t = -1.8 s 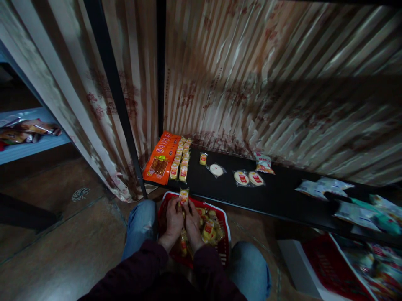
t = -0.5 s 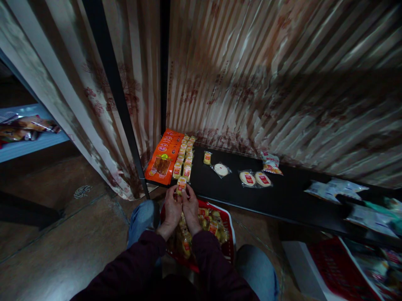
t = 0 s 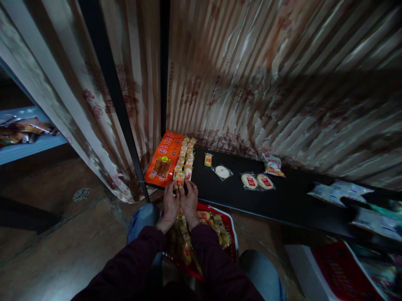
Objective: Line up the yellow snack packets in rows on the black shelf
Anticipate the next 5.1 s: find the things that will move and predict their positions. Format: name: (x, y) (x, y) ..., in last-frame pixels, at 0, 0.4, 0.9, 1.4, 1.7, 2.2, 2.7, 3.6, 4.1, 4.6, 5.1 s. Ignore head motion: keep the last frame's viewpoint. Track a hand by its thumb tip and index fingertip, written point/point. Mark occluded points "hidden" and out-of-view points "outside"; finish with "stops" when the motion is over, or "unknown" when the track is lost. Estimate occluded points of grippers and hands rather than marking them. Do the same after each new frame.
right hand: (182, 186)/(184, 180) (181, 185)/(183, 179) (181, 184)/(182, 178) (181, 185)/(182, 179) (183, 185)/(184, 178) (184, 186)/(183, 178) (184, 187)/(184, 178) (184, 189)/(183, 179) (184, 190)/(183, 179) (184, 190)/(182, 179) (185, 194)/(183, 182)

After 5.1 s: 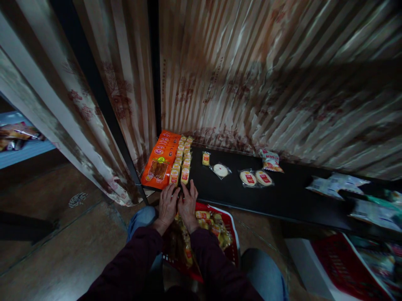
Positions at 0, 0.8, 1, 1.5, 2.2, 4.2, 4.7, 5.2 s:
left hand: (176, 197)/(180, 189) (183, 223)/(188, 216) (181, 242)/(186, 233) (178, 241)/(179, 229) (178, 228)/(180, 217) (181, 232)/(187, 223) (183, 233)/(187, 224) (189, 230)/(190, 224)
right hand: (183, 195)/(181, 183) (187, 218)/(185, 206) (188, 234)/(183, 225) (185, 242)/(182, 233) (184, 236)/(181, 224) unknown

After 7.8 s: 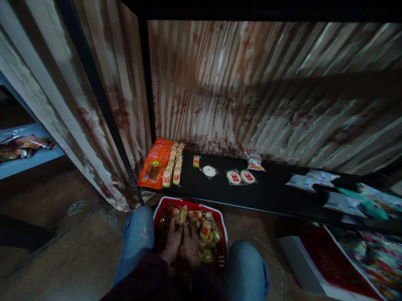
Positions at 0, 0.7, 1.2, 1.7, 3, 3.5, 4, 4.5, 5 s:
yellow snack packet: (183, 217) (184, 214) (183, 201) (180, 184) (177, 179) stops
left hand: (185, 225)/(181, 220) (182, 229)/(183, 218) (178, 212)/(180, 204) (176, 197)/(177, 189) (174, 193)/(177, 183) (177, 190)/(177, 183) (171, 194)/(173, 185) (167, 188)/(169, 180) (167, 187)/(167, 180)
right hand: (186, 225)/(183, 221) (185, 221)/(185, 218) (184, 206)/(184, 202) (180, 191)/(181, 186) (178, 184)/(180, 179) (179, 185)/(180, 179) (178, 185)/(181, 179) stops

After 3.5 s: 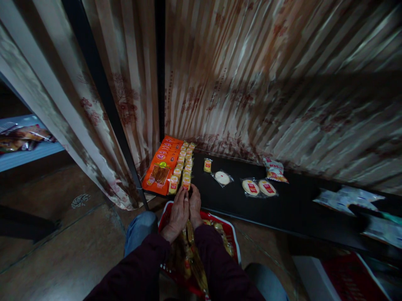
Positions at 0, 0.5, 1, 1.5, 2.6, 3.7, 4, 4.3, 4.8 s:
left hand: (186, 199)/(186, 190) (179, 203)/(181, 192) (175, 196)/(177, 186) (175, 193)/(175, 185) (177, 193)/(176, 188) (177, 197)/(178, 192) (177, 197)/(179, 191) (176, 194)/(178, 187) (177, 191)/(179, 185)

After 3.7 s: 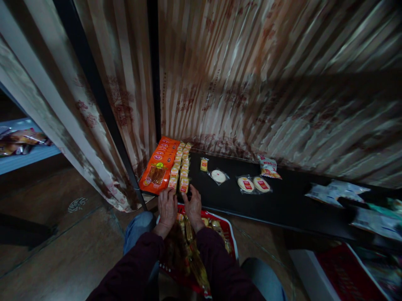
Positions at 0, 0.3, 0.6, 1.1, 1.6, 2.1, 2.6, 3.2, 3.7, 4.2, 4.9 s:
left hand: (174, 196)/(175, 191) (174, 196)/(176, 190) (174, 193)/(176, 186) (174, 190)/(176, 184) (173, 192)/(176, 186) (174, 196)/(178, 190) (181, 214)/(186, 208) (181, 257)/(181, 236) (180, 263)/(182, 240) (183, 259)/(187, 238) (185, 252)/(188, 234)
right hand: (185, 193)/(190, 185) (185, 192)/(188, 184) (184, 190)/(188, 182) (185, 187)/(188, 179) (185, 187)/(189, 180) (185, 189)/(190, 182) (189, 202)/(192, 193) (185, 244)/(181, 237) (186, 243)/(184, 231) (187, 242)/(186, 229) (188, 237)/(187, 227)

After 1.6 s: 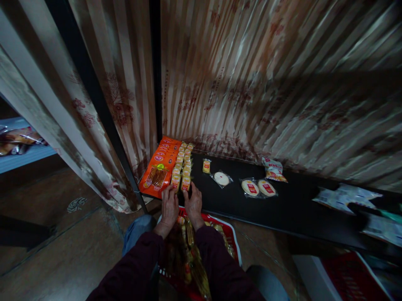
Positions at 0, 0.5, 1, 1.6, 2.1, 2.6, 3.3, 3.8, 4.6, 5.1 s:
left hand: (174, 195)/(177, 189) (175, 200)/(179, 193) (182, 219)/(188, 212) (182, 264)/(182, 241) (181, 270)/(183, 245) (184, 266)/(188, 243) (185, 258)/(189, 239) (186, 258)/(192, 244) (187, 240)/(189, 228) (189, 239)/(191, 227)
right hand: (186, 190)/(190, 183) (186, 193)/(191, 185) (190, 206)/(193, 196) (186, 250)/(182, 242) (187, 249)/(185, 236) (188, 248)/(187, 233) (189, 243)/(188, 231) unknown

